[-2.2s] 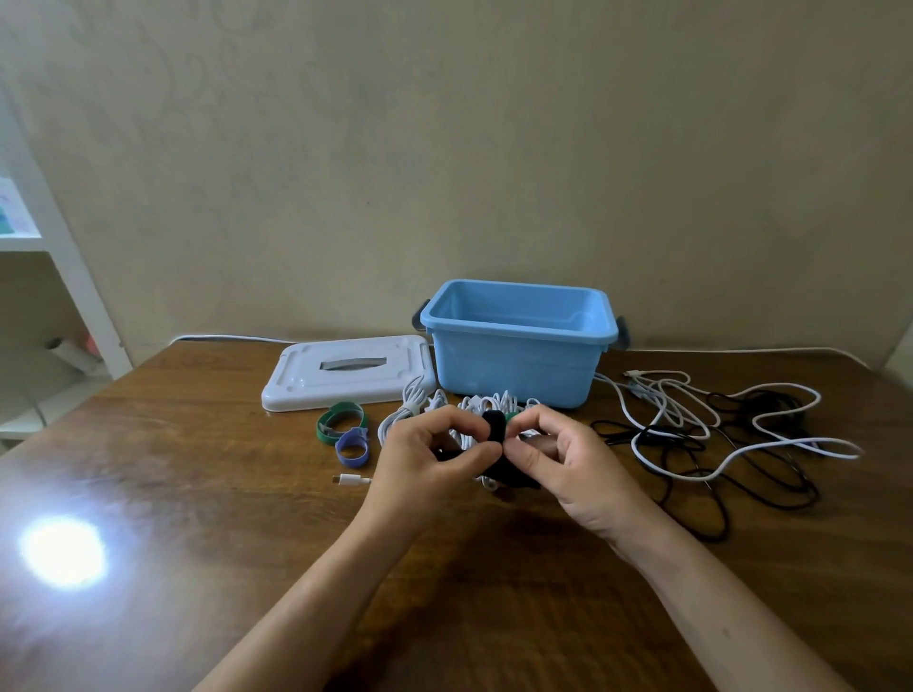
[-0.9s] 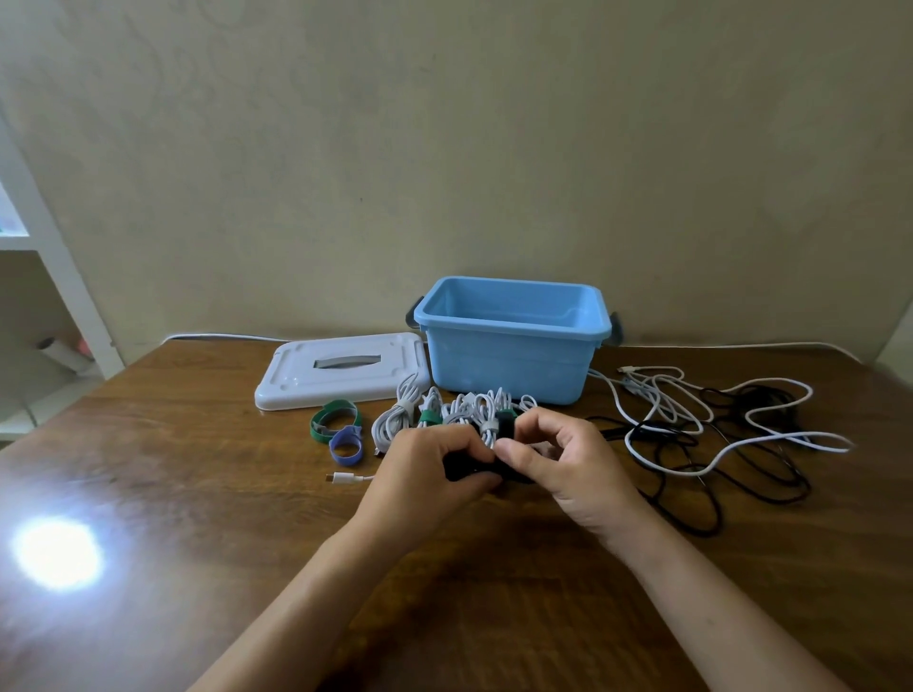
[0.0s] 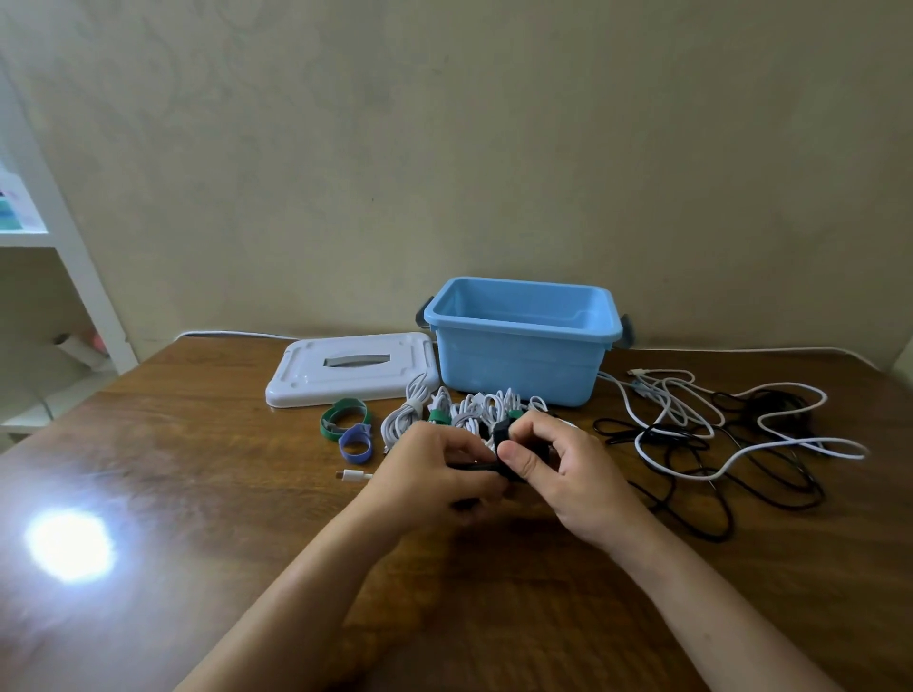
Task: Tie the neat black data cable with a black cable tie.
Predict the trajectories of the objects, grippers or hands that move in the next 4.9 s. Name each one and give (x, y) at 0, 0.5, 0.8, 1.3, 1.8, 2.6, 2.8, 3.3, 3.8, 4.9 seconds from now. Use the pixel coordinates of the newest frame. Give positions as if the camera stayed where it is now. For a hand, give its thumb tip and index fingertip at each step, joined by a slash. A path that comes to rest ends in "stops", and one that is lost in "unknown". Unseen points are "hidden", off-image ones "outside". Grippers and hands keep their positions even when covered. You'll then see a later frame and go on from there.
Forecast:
coiled black data cable: (499, 469) (495, 455) (501, 464) (503, 469) (506, 459) (500, 457) (500, 457) (504, 448) (515, 467) (497, 423)
black cable tie: (502, 437) (504, 435) (514, 430) (505, 433) (505, 423) (503, 423) (503, 423) (510, 427) (515, 461) (497, 421)
left hand: (502, 479)/(500, 469) (494, 459)/(491, 448) (499, 475)/(496, 457) (500, 477)/(488, 439) (507, 467)/(494, 438) (498, 449)/(492, 450) (498, 448)/(493, 448) (501, 452)/(494, 424) (509, 465)/(518, 438) (480, 432)/(487, 403)
right hand: (496, 443)/(503, 451) (496, 451)/(507, 452) (503, 451)/(509, 450) (502, 445)/(500, 446) (506, 436)/(507, 434) (500, 437)/(505, 434) (502, 438)/(505, 432) (504, 434)/(507, 421) (510, 450)/(505, 425) (517, 417)/(505, 436)

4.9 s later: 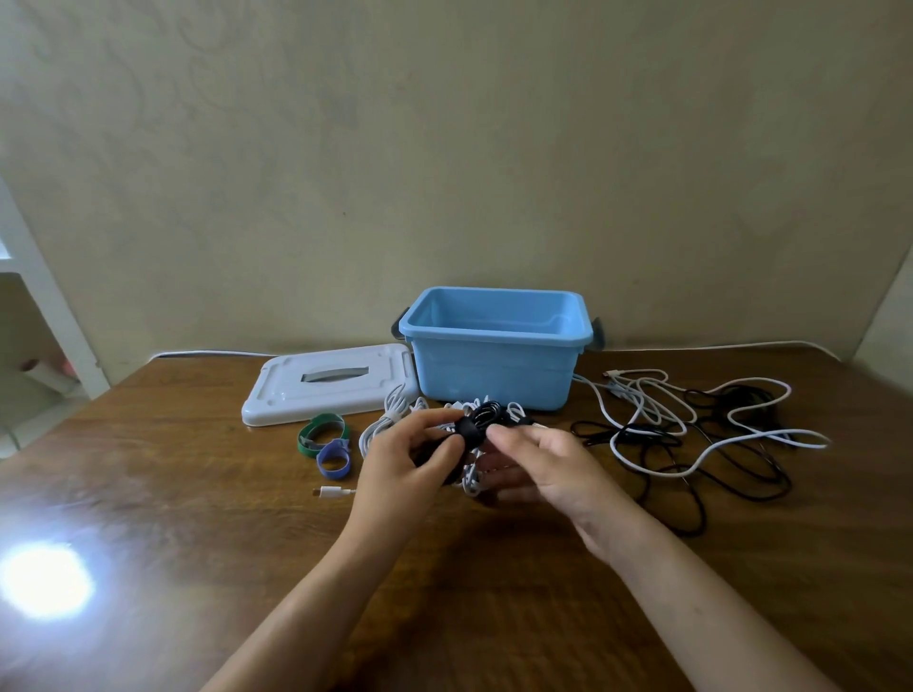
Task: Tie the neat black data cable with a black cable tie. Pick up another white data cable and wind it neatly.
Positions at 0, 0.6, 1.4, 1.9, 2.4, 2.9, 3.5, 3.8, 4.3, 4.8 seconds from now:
coiled black data cable: (471, 431) (542, 417) (530, 432) stops
black cable tie: (471, 429) (536, 403) (517, 420) stops
white data cable: (696, 431) (696, 431) (696, 431) (668, 437) (685, 406) (690, 421) (669, 416) (678, 407) (618, 475) (603, 466)
left hand: (454, 441)/(460, 412) (456, 436)/(465, 400) (465, 443)/(474, 413) (491, 471)/(502, 435) (483, 467)/(501, 438) (481, 467)/(501, 439) (483, 469)/(504, 446) (481, 466)/(502, 444) (474, 437)/(467, 381) (544, 488)/(539, 410)
right hand: (491, 425)/(481, 443) (542, 397)/(533, 399) (557, 392)/(551, 383) (664, 442)/(649, 425) (692, 371)/(665, 373) (712, 398)/(695, 382) (668, 427)/(671, 382) (693, 362)/(688, 377) (591, 428)/(568, 367) (598, 392)/(542, 382)

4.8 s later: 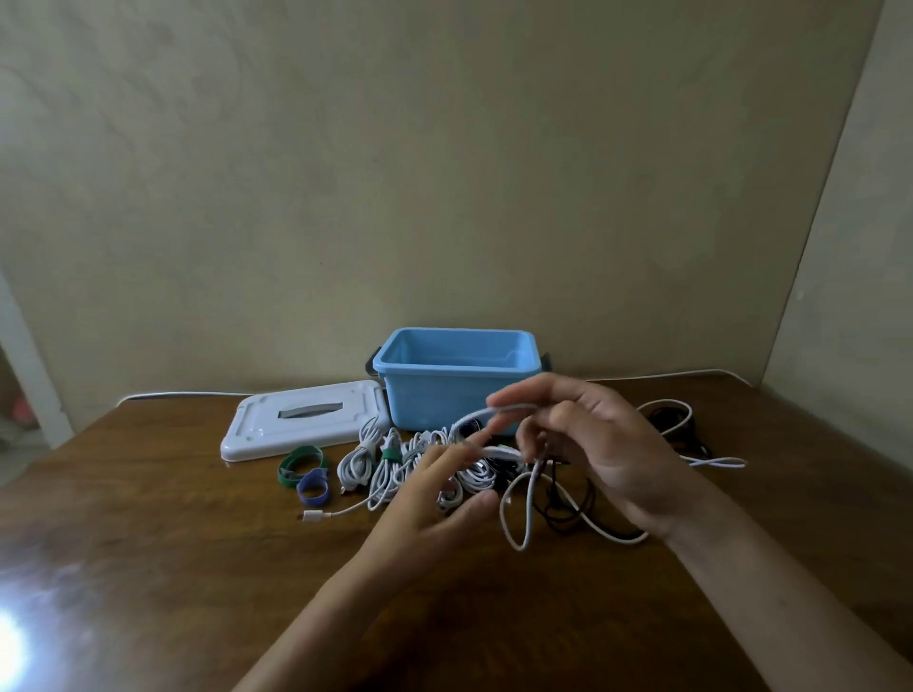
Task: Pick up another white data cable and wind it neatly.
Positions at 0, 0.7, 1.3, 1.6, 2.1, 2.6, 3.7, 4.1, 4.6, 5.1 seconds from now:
white data cable: (539, 464) (559, 486) (599, 466) (563, 494) (508, 527) (513, 517) (509, 515) (526, 494) (507, 487) (540, 456)
left hand: (501, 493)/(495, 430) (483, 476)/(485, 485) (403, 459)/(401, 461) (358, 440)/(380, 418) (364, 436)/(363, 456) (388, 436)/(406, 426) (405, 428)/(419, 466) (412, 429)/(411, 472) (387, 418)/(420, 436) (380, 418)/(417, 443)
right hand: (538, 411)/(494, 404) (566, 477)/(561, 527) (624, 406)/(650, 463) (548, 429)/(557, 465) (464, 446)/(457, 454) (475, 441)/(469, 449) (459, 429)/(449, 467) (420, 459)/(416, 493) (376, 514)/(402, 572) (436, 498)/(456, 507)

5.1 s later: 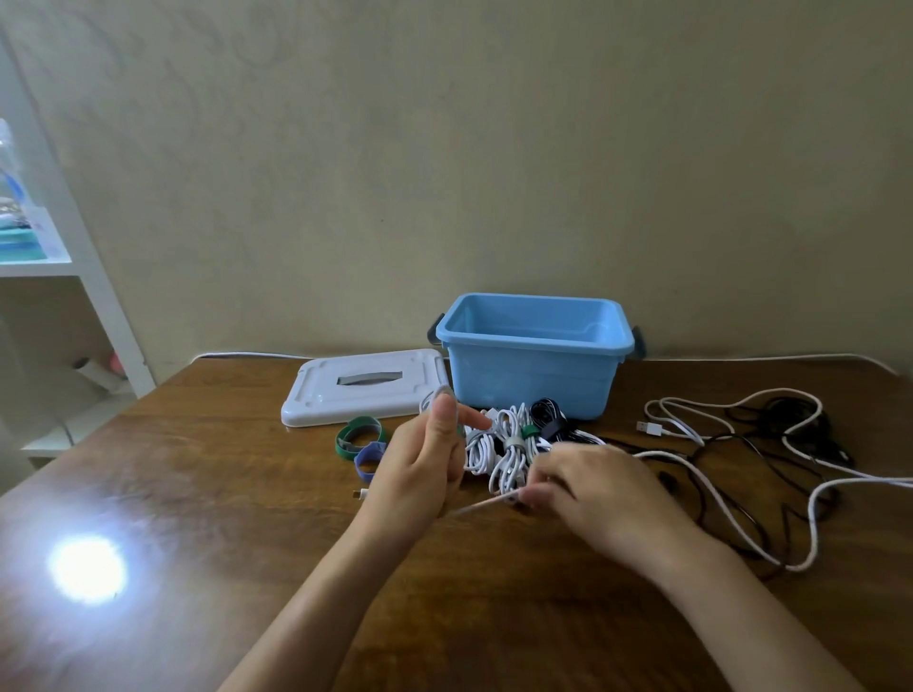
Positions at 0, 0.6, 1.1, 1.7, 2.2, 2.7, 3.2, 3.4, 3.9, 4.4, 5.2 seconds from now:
white data cable: (642, 455) (573, 448) (580, 446) (554, 467) (480, 469) (468, 451) (472, 445) (492, 498) (497, 448) (492, 449) (464, 420)
left hand: (446, 396)/(487, 426) (496, 431)/(515, 455) (498, 443)/(492, 485) (476, 410)/(473, 453) (454, 407)/(467, 467) (454, 400)/(494, 425) (453, 395)/(489, 441) (476, 420)/(486, 463) (520, 456)/(503, 483) (497, 442)/(495, 481) (470, 413)/(467, 453)
right hand: (506, 491)/(529, 503) (525, 447)/(550, 461) (540, 431)/(566, 465) (540, 430)/(524, 454) (482, 468)/(483, 495) (453, 510)/(464, 564) (490, 503)/(505, 518) (539, 446)/(556, 466) (540, 435)/(537, 447) (540, 434)/(552, 445) (568, 412)/(558, 453)

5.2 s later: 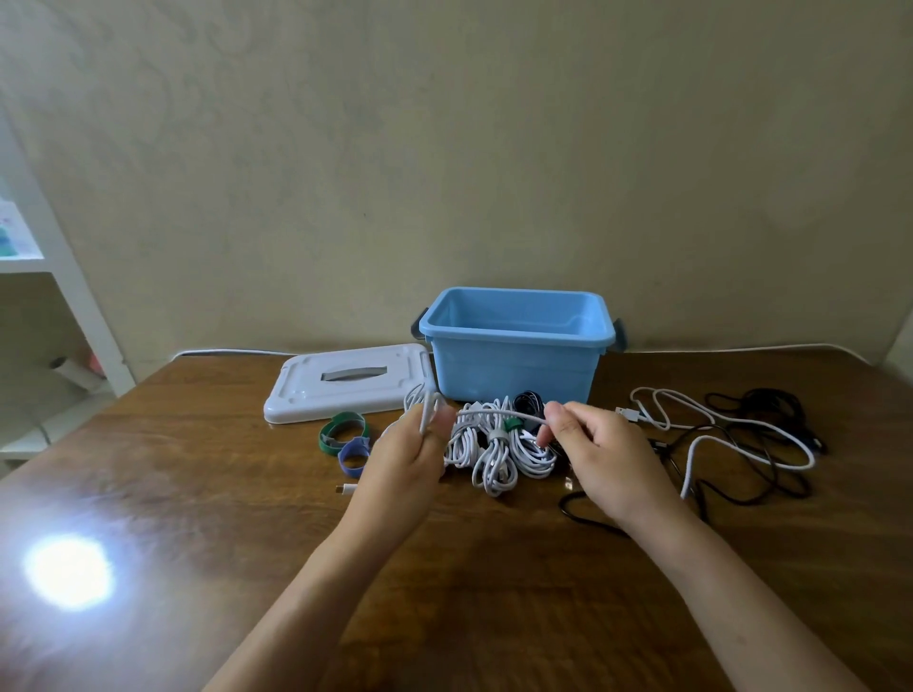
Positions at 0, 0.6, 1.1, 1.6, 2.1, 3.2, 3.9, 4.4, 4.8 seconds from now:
white data cable: (445, 414) (465, 453) (442, 424) (457, 420) (463, 435) (463, 441) (436, 422) (441, 434) (431, 431)
left hand: (451, 406)/(449, 446) (459, 404)/(464, 452) (434, 384)/(465, 416) (459, 402)/(482, 449) (468, 419)/(474, 474) (495, 442)/(472, 484) (457, 409)/(444, 461) (479, 418)/(472, 456) (432, 391)/(445, 448)
right hand: (549, 404)/(539, 444) (456, 468)/(452, 486) (430, 488)/(449, 555) (474, 487)/(488, 499) (507, 432)/(500, 446) (523, 418)/(537, 456) (512, 424)/(501, 448) (474, 455)/(469, 467) (470, 463)/(472, 485)

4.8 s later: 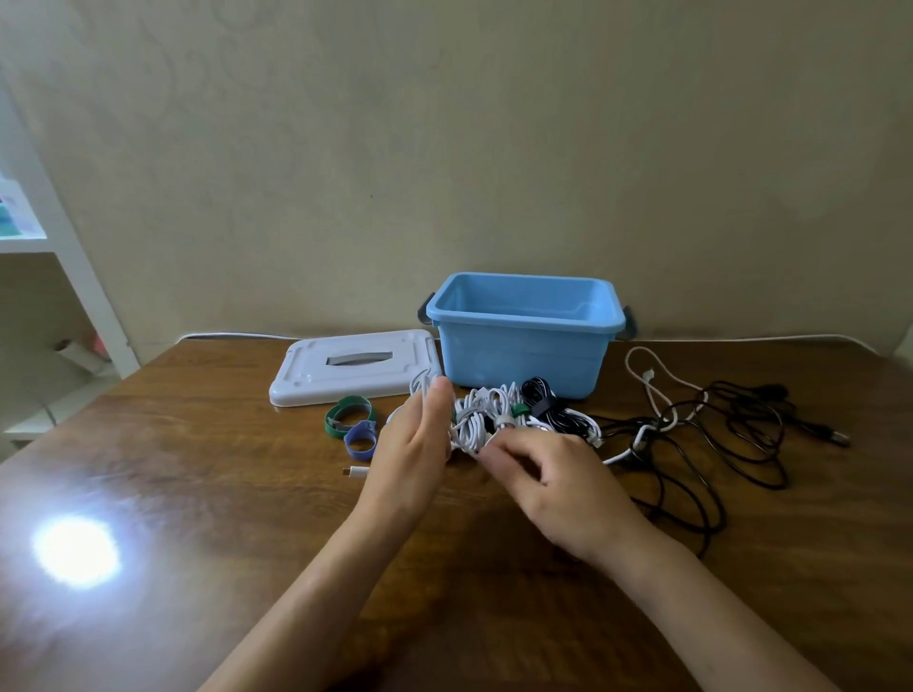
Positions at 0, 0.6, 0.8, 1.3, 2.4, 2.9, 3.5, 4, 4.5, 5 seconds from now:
white data cable: (439, 414) (445, 399) (442, 398) (464, 411) (455, 405) (443, 402) (432, 397) (465, 401) (464, 409) (479, 416)
left hand: (440, 373)/(454, 431) (446, 374)/(479, 414) (444, 371)/(476, 417) (475, 394)/(495, 432) (474, 397)/(471, 444) (468, 390)/(470, 420) (452, 372)/(455, 403) (476, 386)/(503, 417) (480, 402)/(483, 433) (500, 412)/(494, 463)
right hand: (478, 446)/(480, 469) (434, 490)/(458, 544) (483, 465)/(509, 491) (524, 414)/(544, 433) (543, 397)/(539, 415) (504, 425)/(504, 438) (474, 453)/(472, 467) (455, 499)/(470, 519) (516, 446)/(521, 458) (520, 407)/(518, 421)

